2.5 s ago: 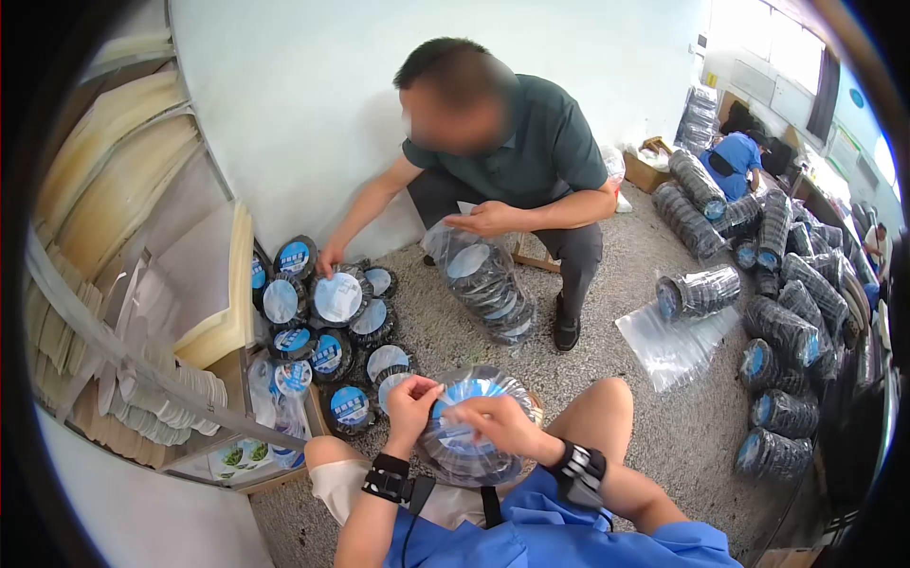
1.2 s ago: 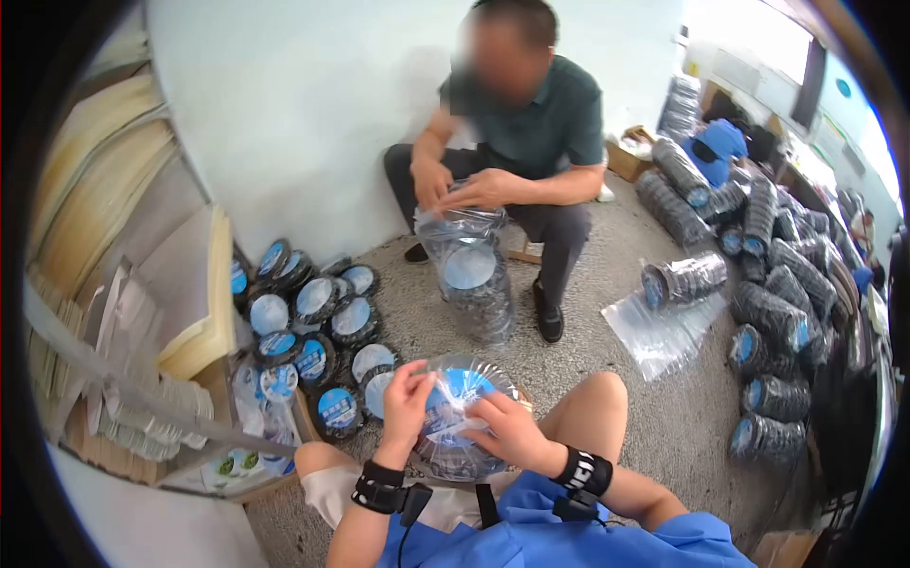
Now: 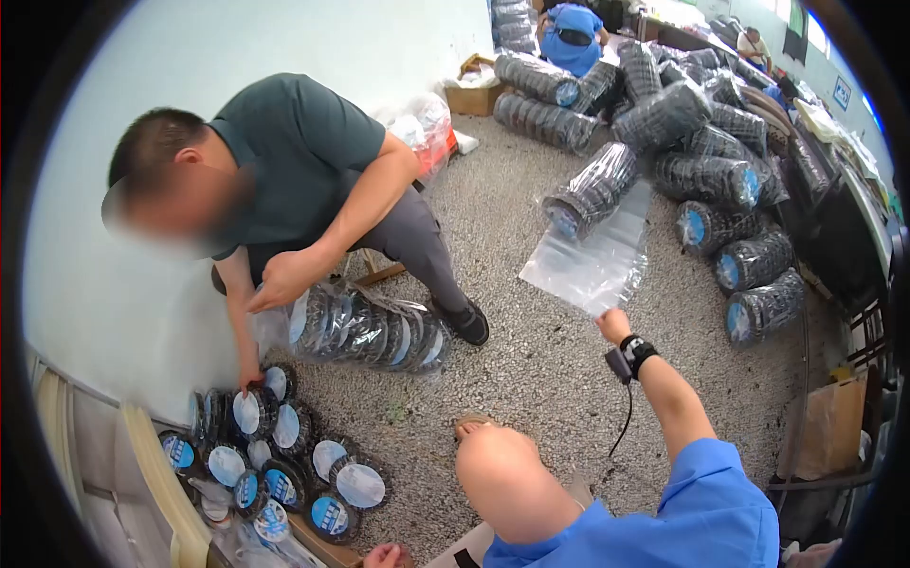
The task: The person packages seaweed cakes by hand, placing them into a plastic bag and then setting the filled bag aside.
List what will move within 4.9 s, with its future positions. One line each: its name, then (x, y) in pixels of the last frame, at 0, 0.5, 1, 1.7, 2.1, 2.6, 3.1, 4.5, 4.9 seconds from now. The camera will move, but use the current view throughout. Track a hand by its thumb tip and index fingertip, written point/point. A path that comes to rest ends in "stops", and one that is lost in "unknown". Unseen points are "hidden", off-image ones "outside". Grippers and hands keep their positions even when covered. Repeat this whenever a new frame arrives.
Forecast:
clear plastic bag: (590, 260) (590, 260) (554, 306) (384, 487) (326, 520) (326, 519) (345, 446) (309, 489) (243, 482)
stack of wrapped seaweed cakes: (360, 484) (360, 484) (360, 484) (360, 484) (360, 484) (360, 484) (362, 484) (354, 513) outside

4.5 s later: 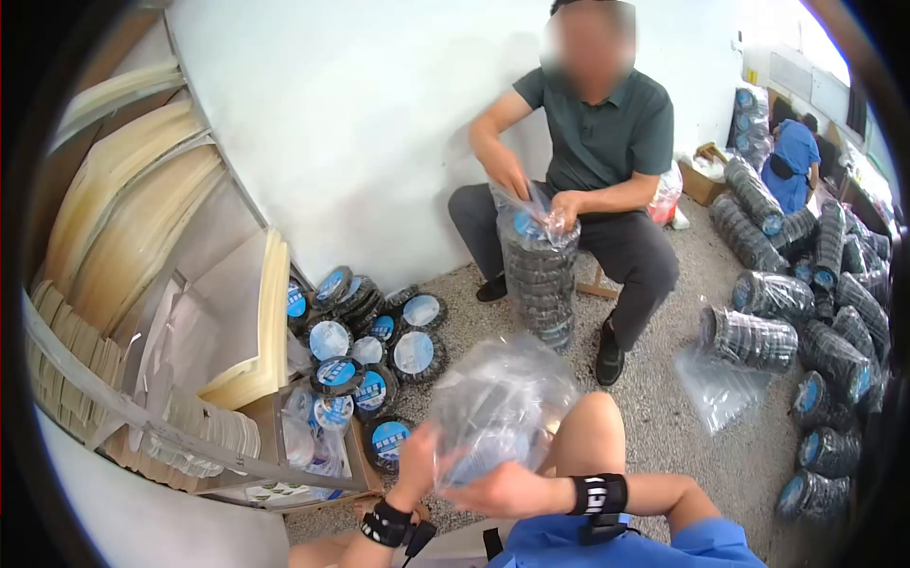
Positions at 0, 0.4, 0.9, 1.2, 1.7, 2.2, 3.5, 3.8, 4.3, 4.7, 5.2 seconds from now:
clear plastic bag: (498, 409) (468, 369) (513, 423) (486, 387) (477, 425) (457, 415) (475, 430) (477, 408) (449, 377) (438, 379) (480, 402)
stack of wrapped seaweed cakes: (486, 452) (331, 460) (491, 458) (425, 425) (476, 442) (469, 430) hidden hidden hidden hidden hidden
stack of wrapped seaweed cakes: (337, 373) (337, 373) (337, 373) (337, 373) (337, 373) (337, 373) (469, 440) (470, 398) (427, 360) (420, 360) hidden
stack of wrapped seaweed cakes: (373, 390) (373, 390) (373, 390) (373, 390) (373, 390) (373, 390) (373, 390) (373, 390) (375, 385) (404, 442) (458, 425)
left hand: (455, 445)/(440, 435) (291, 480)/(284, 462) (481, 487)/(459, 468) (392, 446)/(412, 441) (444, 435)/(441, 437) (373, 378)/(379, 387) (442, 447)/(448, 450) (447, 419)/(441, 420) (367, 395)/(375, 405) (391, 445)/(377, 438) (420, 441)/(417, 420)
right hand: (467, 503)/(448, 492) (562, 343)/(520, 350) (531, 473)/(500, 458) (540, 437)/(524, 423) (459, 516)/(473, 510) (496, 432)/(501, 429) (477, 443)/(470, 449) (509, 401)/(499, 405) (496, 383)/(491, 387) (486, 386)/(479, 390) (501, 402)/(490, 399)

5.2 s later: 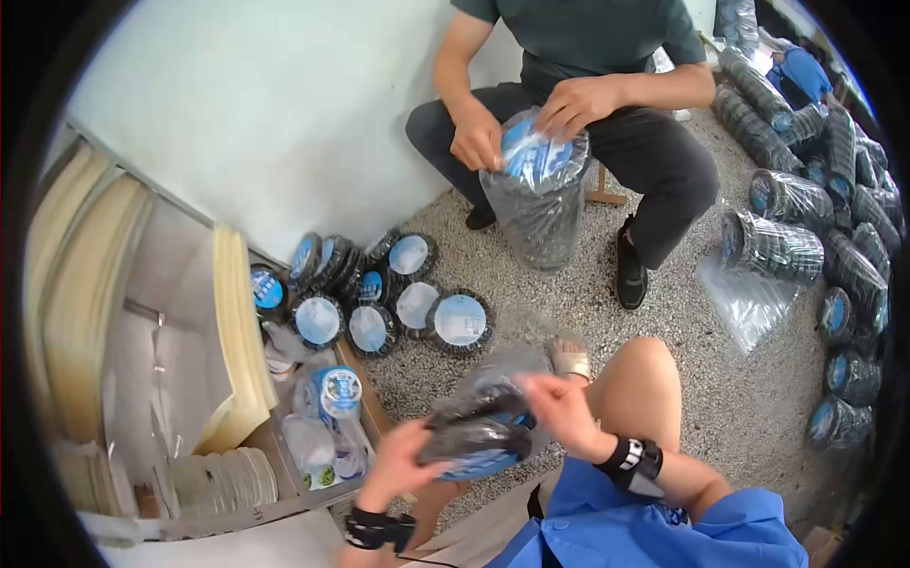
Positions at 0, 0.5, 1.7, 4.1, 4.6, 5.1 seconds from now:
clear plastic bag: (498, 398) (492, 383) (436, 314) hidden hidden (438, 348)
stack of wrapped seaweed cakes: (476, 437) (497, 385) (431, 320) hidden hidden (428, 346)
stack of wrapped seaweed cakes: (304, 257) (304, 257) (357, 254) hidden hidden (414, 294)
left hand: (436, 453)/(426, 427) (458, 409)/(443, 402) (364, 291)/(361, 285) unknown
right hand: (524, 395)/(510, 390) (555, 378)/(541, 388) (512, 295)/(508, 300) unknown

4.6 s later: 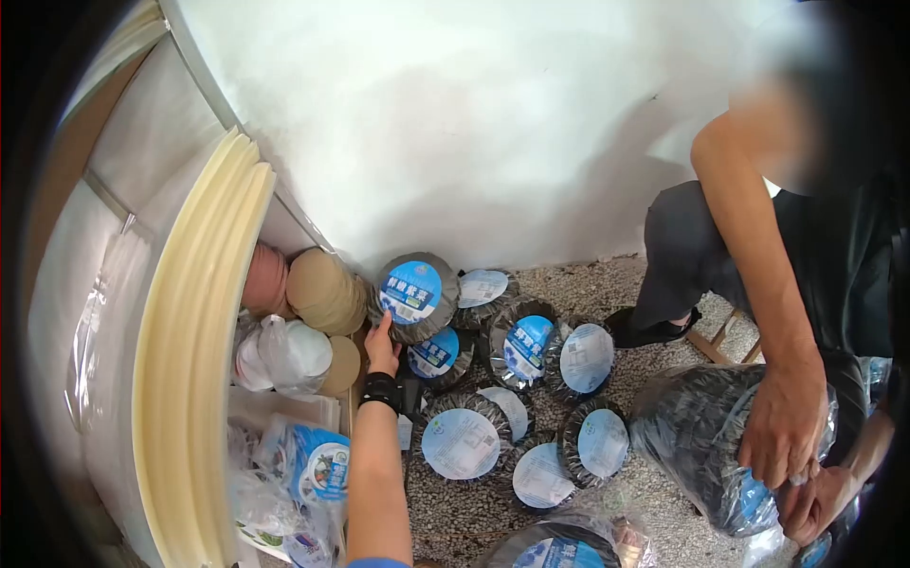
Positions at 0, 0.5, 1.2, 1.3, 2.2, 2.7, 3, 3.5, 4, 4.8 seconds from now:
stack of wrapped seaweed cakes: hidden (506, 414) outside outside outside outside outside hidden hidden hidden
stack of wrapped seaweed cakes: (523, 345) (523, 345) (523, 345) (523, 345) (523, 345) (578, 391) (539, 429) hidden hidden hidden

